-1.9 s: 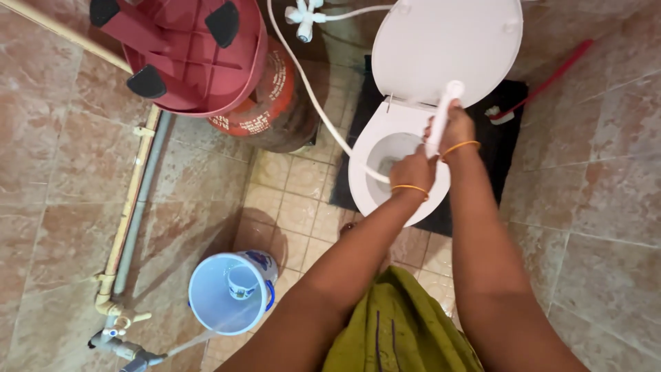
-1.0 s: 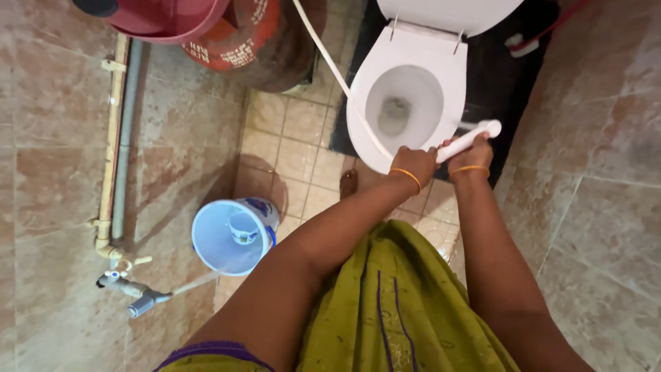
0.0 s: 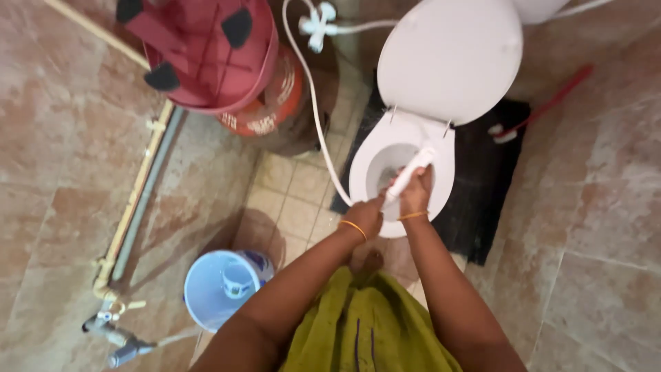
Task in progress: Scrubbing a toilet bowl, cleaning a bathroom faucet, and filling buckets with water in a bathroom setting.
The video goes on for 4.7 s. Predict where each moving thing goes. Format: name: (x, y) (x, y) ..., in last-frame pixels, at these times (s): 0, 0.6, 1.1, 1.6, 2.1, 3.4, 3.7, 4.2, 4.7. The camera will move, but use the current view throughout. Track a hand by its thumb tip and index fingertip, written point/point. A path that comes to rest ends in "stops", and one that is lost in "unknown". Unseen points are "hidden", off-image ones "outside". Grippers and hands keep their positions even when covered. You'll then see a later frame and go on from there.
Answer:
white handheld bidet sprayer: (410, 172) (399, 142) (394, 131) (396, 133) (464, 153) (435, 166) (472, 183) (447, 199) (409, 222)
white toilet lid: (449, 60) (449, 60) (449, 60) (449, 60) (449, 60) (487, 39) (484, 47) (438, 131) (416, 157)
left hand: (373, 213)/(380, 190) (394, 199)/(386, 167) (396, 190)/(383, 167) (396, 190)/(385, 166) (426, 193)/(426, 173) outside (467, 10)/outside (399, 185)/(428, 162) (392, 208)/(410, 200)
right hand: (419, 167)/(418, 159) (400, 136)/(397, 128) (394, 127)/(391, 117) (395, 126)/(394, 112) (467, 154)/(465, 146) (435, 171)/(434, 158) (479, 187)/(476, 172) (459, 202)/(454, 188) (427, 220)/(416, 212)

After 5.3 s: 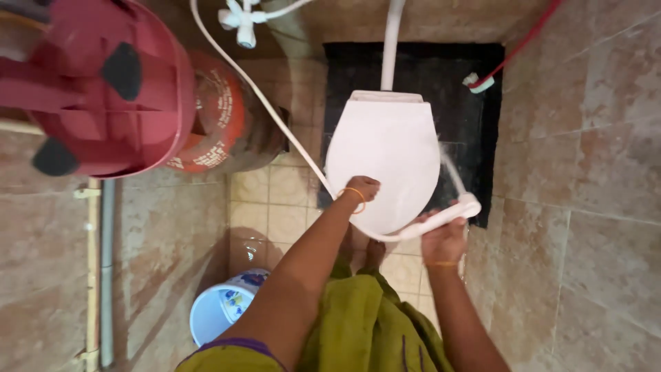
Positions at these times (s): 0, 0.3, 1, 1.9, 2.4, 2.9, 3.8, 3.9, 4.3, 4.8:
white handheld bidet sprayer: (444, 217) (400, 214) (387, 169) (393, 50) (399, 46) (392, 43) (392, 74) (393, 73) (359, 78) (370, 93)
left hand: (380, 186)/(381, 186) (385, 241)/(376, 233) (369, 203)/(361, 193) (412, 121)/(376, 85) (405, 113)/(379, 79) (392, 130)/(370, 91) (385, 158)/(367, 119) (384, 154)/(366, 116) (373, 162)/(346, 124) (369, 155)/(358, 134)
right hand: (459, 215)/(444, 199) (420, 207)/(403, 199) (405, 159)/(386, 154) (399, 22)/(392, 41) (408, 17)/(399, 38) (405, 24)/(394, 27) (404, 63)/(392, 51) (404, 67)/(395, 48) (358, 78)/(355, 63) (369, 103)/(368, 83)

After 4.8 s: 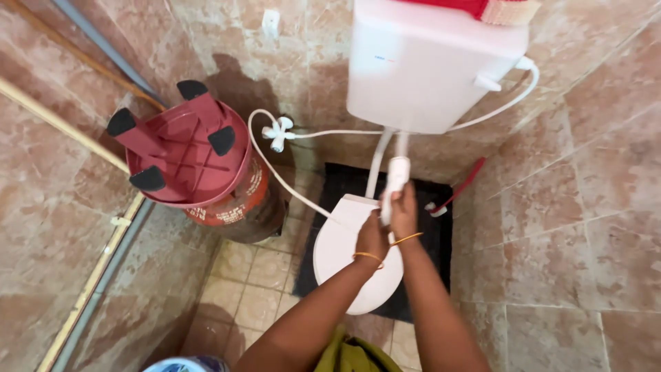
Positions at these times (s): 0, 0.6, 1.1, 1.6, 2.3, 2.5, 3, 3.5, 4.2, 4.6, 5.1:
white handheld bidet sprayer: (395, 186) (385, 169) (390, 136) (485, 133) (420, 124) (437, 134) (323, 175) (312, 177) (316, 181) (324, 163) (338, 148)
left hand: (387, 227)/(381, 212) (393, 210)/(382, 192) (391, 186)/(381, 158) (451, 180)/(449, 158) (401, 173)/(396, 151) (408, 180)/(406, 157) (348, 212)/(332, 208) (335, 213)/(320, 203) (338, 218)/(326, 210) (340, 205)/(329, 194) (349, 192)/(337, 175)
right hand: (396, 189)/(394, 180) (384, 178)/(389, 160) (392, 142)/(396, 122) (495, 124)/(499, 111) (425, 119)/(430, 107) (444, 127)/(457, 116) (321, 162)/(317, 160) (309, 161)/(306, 165) (316, 167)/(311, 175) (328, 157)/(319, 159) (345, 149)/(332, 135)

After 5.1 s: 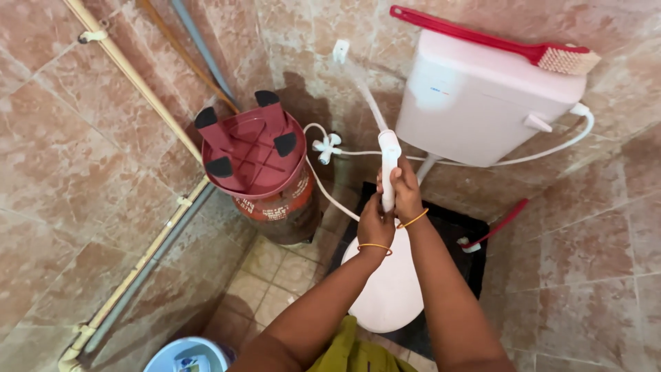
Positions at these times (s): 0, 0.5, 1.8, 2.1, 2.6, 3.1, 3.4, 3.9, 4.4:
white handheld bidet sprayer: (389, 167) (466, 197) (525, 242) (512, 252) (461, 246) (425, 281) (406, 290) (434, 292) (436, 268)
left hand: (392, 210)/(382, 192) (426, 230)/(435, 208) (478, 260)/(486, 240) (469, 270)/(477, 250) (436, 283)/(433, 261) (405, 312)/(403, 295) (388, 319)/(384, 303) (426, 302)/(408, 302) (439, 281)/(427, 281)
right hand: (398, 168)/(386, 155) (473, 202)/(471, 192) (542, 252)/(544, 227) (534, 259)/(531, 240) (480, 251)/(468, 231) (442, 275)/(431, 268) (422, 284)/(410, 277) (446, 294)/(441, 287) (442, 279)/(439, 269)

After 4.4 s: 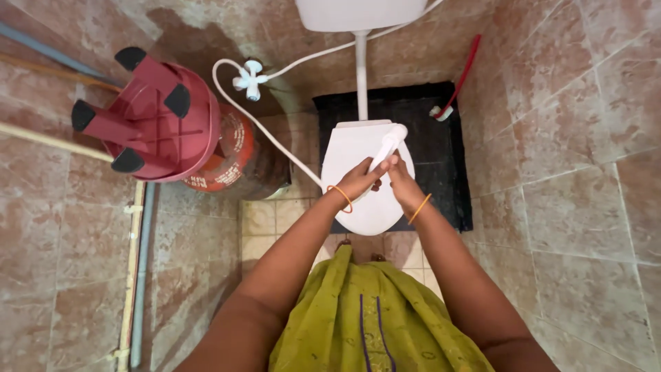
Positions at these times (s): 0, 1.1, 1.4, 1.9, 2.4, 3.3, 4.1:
white handheld bidet sprayer: (384, 150) (323, 131) (352, 142) (349, 111) (324, 92) (360, 109) (430, 121)
left hand: (387, 162)/(382, 167) (329, 138)/(328, 146) (357, 150)/(349, 149) (359, 120)/(353, 127) (336, 98)/(332, 109) (367, 116)/(355, 125) (424, 130)/(422, 124)
right hand: (393, 158)/(390, 148) (381, 183)/(384, 179) (363, 156)/(366, 155) (353, 119)/(362, 108) (332, 99)/(335, 89) (363, 119)/(368, 110) (412, 143)/(435, 130)

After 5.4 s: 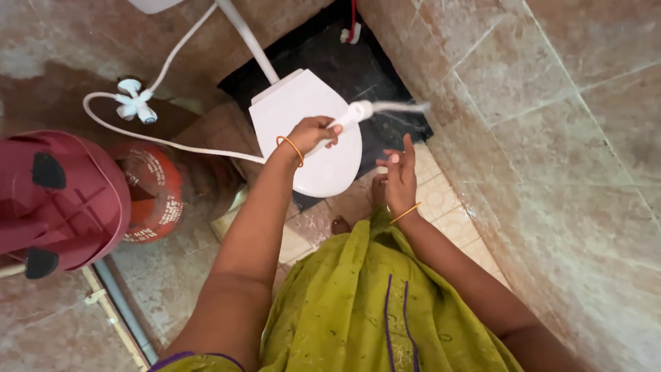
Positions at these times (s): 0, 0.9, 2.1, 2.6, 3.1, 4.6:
white handheld bidet sprayer: (345, 121) (232, 116) (90, 109) outside outside hidden
left hand: (341, 130)/(341, 132) (243, 127)/(239, 125) (112, 151)/(95, 144) (162, 199)/(160, 199) (154, 220)/(153, 220) (284, 318)/(289, 314)
right hand: (394, 155)/(407, 136) (348, 159)/(357, 137) (116, 138)/(107, 127) outside outside outside

